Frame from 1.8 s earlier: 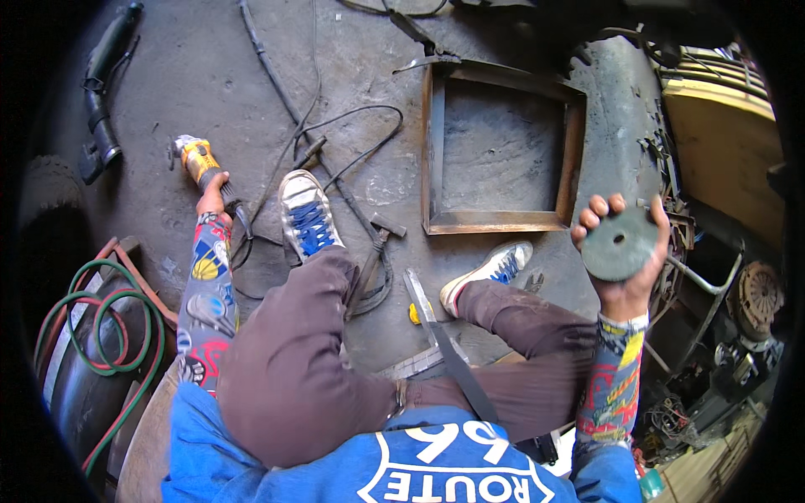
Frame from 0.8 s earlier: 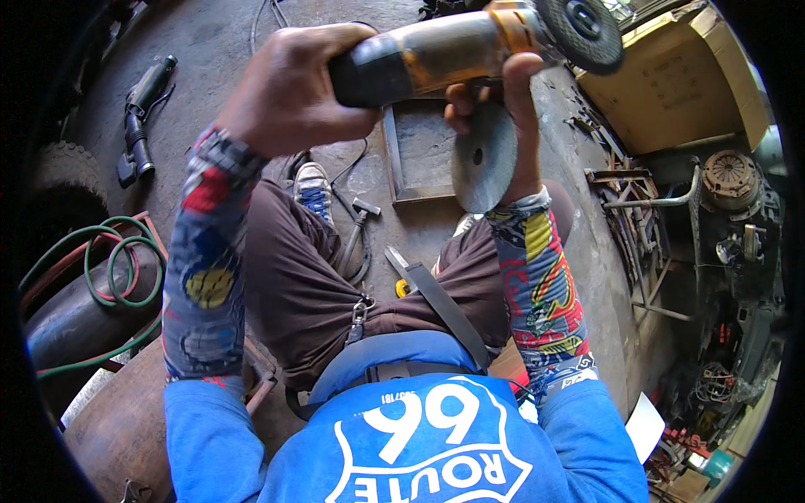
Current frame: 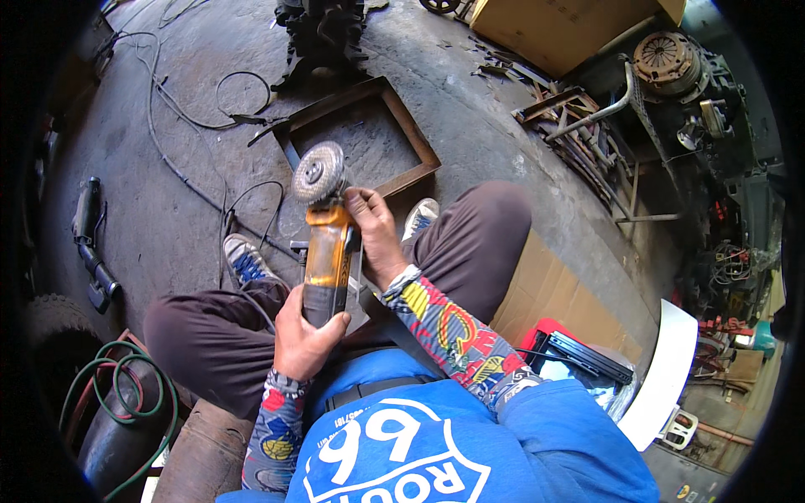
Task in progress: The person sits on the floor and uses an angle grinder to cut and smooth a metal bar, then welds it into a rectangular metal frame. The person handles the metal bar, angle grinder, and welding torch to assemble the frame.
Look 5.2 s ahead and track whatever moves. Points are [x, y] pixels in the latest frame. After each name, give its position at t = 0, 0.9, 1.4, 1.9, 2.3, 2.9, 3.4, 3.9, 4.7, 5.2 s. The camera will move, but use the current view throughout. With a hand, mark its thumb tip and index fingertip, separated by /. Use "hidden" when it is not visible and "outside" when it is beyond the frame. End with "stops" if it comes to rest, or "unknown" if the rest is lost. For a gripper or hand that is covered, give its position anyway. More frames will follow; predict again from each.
yellow angle grinder: [328, 251] [326, 260] [325, 271] [317, 267] [317, 265] [320, 269] [310, 265] [303, 252] [313, 272] [311, 271]
large gray-green cutting disc: [360, 270] [356, 278] [358, 281] [349, 281] [349, 279] [356, 282] [348, 274] [343, 267] [303, 198] [307, 203]
small worn grinding disc: [317, 172] [326, 184] [332, 199] [306, 194] [311, 206] [318, 208] [239, 191] [220, 225] stops
grinder lock nut: [313, 171] [317, 190] [311, 196] [305, 201] [303, 188] hidden hidden hidden [270, 232] [284, 180]
left hand: [344, 316]/[327, 287] [338, 210]/[311, 159] [339, 221]/[346, 164] [281, 205]/[290, 173] [278, 213]/[294, 190] [256, 197]/[262, 180] [218, 198]/[224, 211] [342, 277]/[326, 281] [288, 239]/[297, 209] [285, 183]/[289, 158]
right hand: [353, 187]/[343, 193] [343, 205]/[321, 207] [343, 208]/[313, 212] [333, 212]/[307, 220] [330, 214]/[309, 219] [346, 209]/[306, 224] [334, 201]/[305, 220] [323, 209]/[309, 222] [330, 207]/[304, 212] [329, 207]/[300, 213]

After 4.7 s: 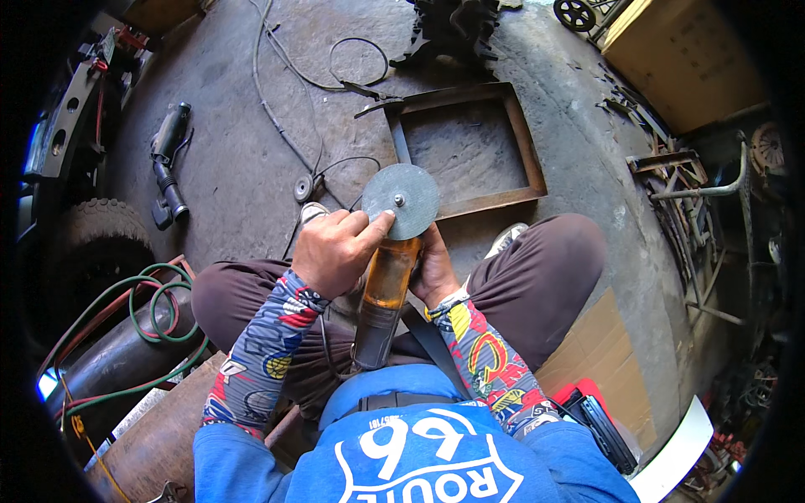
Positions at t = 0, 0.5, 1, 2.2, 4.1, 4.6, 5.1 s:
yellow angle grinder: [389, 279] [386, 278] [386, 279] [388, 278] [396, 284] [392, 173] [345, 158]
large gray-green cutting disc: [400, 201] [403, 202] [405, 202] [406, 203] [408, 206] [393, 98] [346, 107]
grinder lock nut: [356, 230] [385, 181] [400, 197] [402, 199] [406, 205] hidden hidden
left hand: [373, 239]/[391, 212] [385, 183]/[396, 158] [396, 208]/[400, 189] [401, 210]/[408, 189] [420, 236]/[360, 180] [399, 221]/[387, 192] [362, 190]/[349, 184]
right hand: [425, 215]/[396, 209] [424, 215]/[392, 208] [420, 214]/[395, 209] [430, 215]/[394, 210] [436, 220]/[408, 213] [491, 169]/[472, 158] [484, 202]/[483, 223]

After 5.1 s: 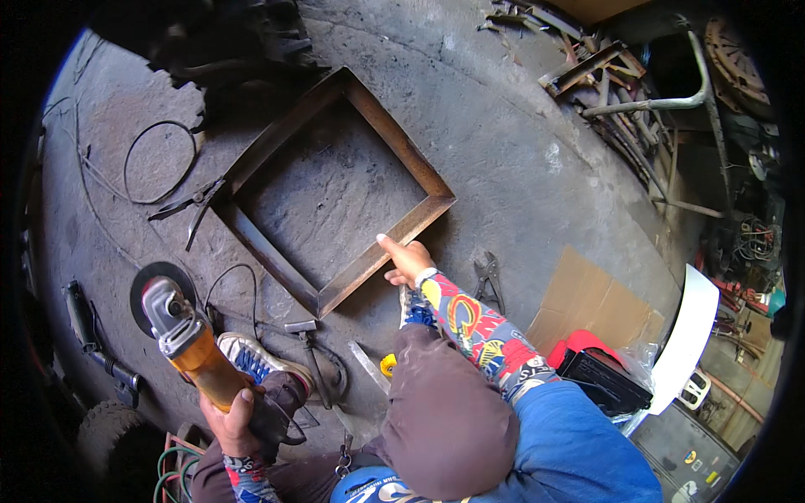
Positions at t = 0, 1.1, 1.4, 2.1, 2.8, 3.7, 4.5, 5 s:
yellow angle grinder: [204, 358] [270, 361] [282, 346] [226, 277] [288, 268] [281, 297] [323, 304] [330, 297]
large gray-green cutting disc: [161, 297] [236, 300] [249, 280] [250, 253] [252, 228] [249, 244] [324, 251] [341, 248]
angle iron bar: [386, 254] [435, 132] [431, 135] [440, 136] [440, 136] [442, 144] [447, 228] [449, 223]
left hand: [243, 394]/[229, 371] [299, 386]/[287, 369] [313, 371]/[305, 349] [250, 281]/[258, 281] [320, 296]/[291, 290] [309, 326]/[288, 315] [326, 338]/[306, 313] [327, 330]/[313, 300]
right hand: [382, 238]/[393, 254] [443, 137]/[431, 116] [433, 143]/[423, 116] [324, 375]/[291, 299] [278, 283]/[314, 280] [477, 121]/[468, 130] [479, 211]/[468, 216] [475, 205]/[462, 213]

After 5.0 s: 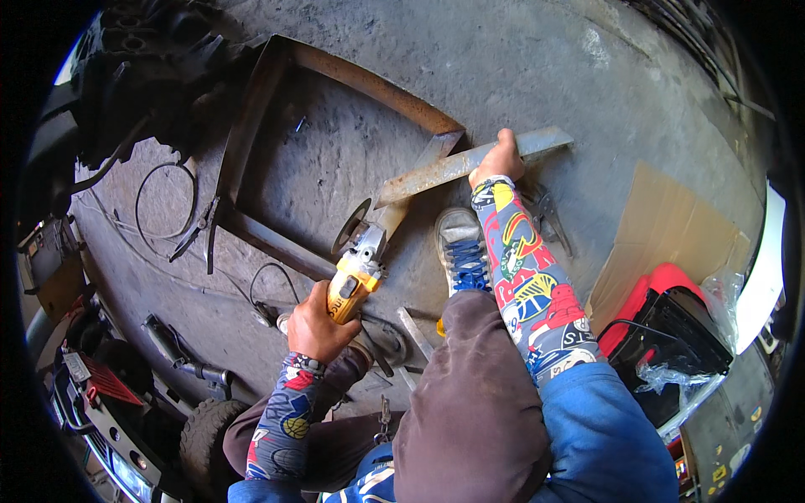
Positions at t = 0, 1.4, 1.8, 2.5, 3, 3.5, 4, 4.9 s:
yellow angle grinder: [351, 283] [355, 277] [357, 273] [346, 284] [337, 293] [325, 291] [343, 279] [346, 273]
large gray-green cutting disc: [351, 226] [356, 217] [356, 215] [337, 224] [324, 235] [322, 233] [344, 221] [347, 212]
left hand: [354, 319]/[333, 291] [359, 313]/[336, 277] [362, 312]/[338, 279] [354, 320]/[331, 290] [346, 326]/[322, 302] [329, 330]/[308, 301] [342, 314]/[323, 287] [352, 309]/[330, 277]
right hand: [506, 130]/[496, 141] [501, 130]/[494, 138] [500, 129]/[494, 138] [502, 122]/[494, 141] [495, 149]/[507, 112] [488, 161]/[495, 151] [483, 163]/[488, 148] [473, 166]/[485, 150]

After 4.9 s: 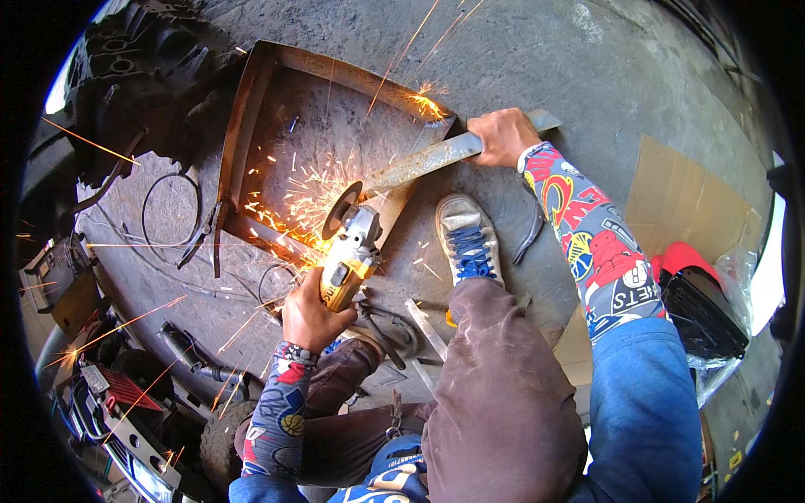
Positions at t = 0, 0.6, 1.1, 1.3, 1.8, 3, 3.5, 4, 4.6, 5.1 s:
left hand: [352, 306]/[329, 275] [346, 310]/[325, 280] [347, 304]/[326, 273] [348, 304]/[327, 273] [350, 304]/[328, 272] [335, 302]/[315, 272] [347, 295]/[325, 263] stops

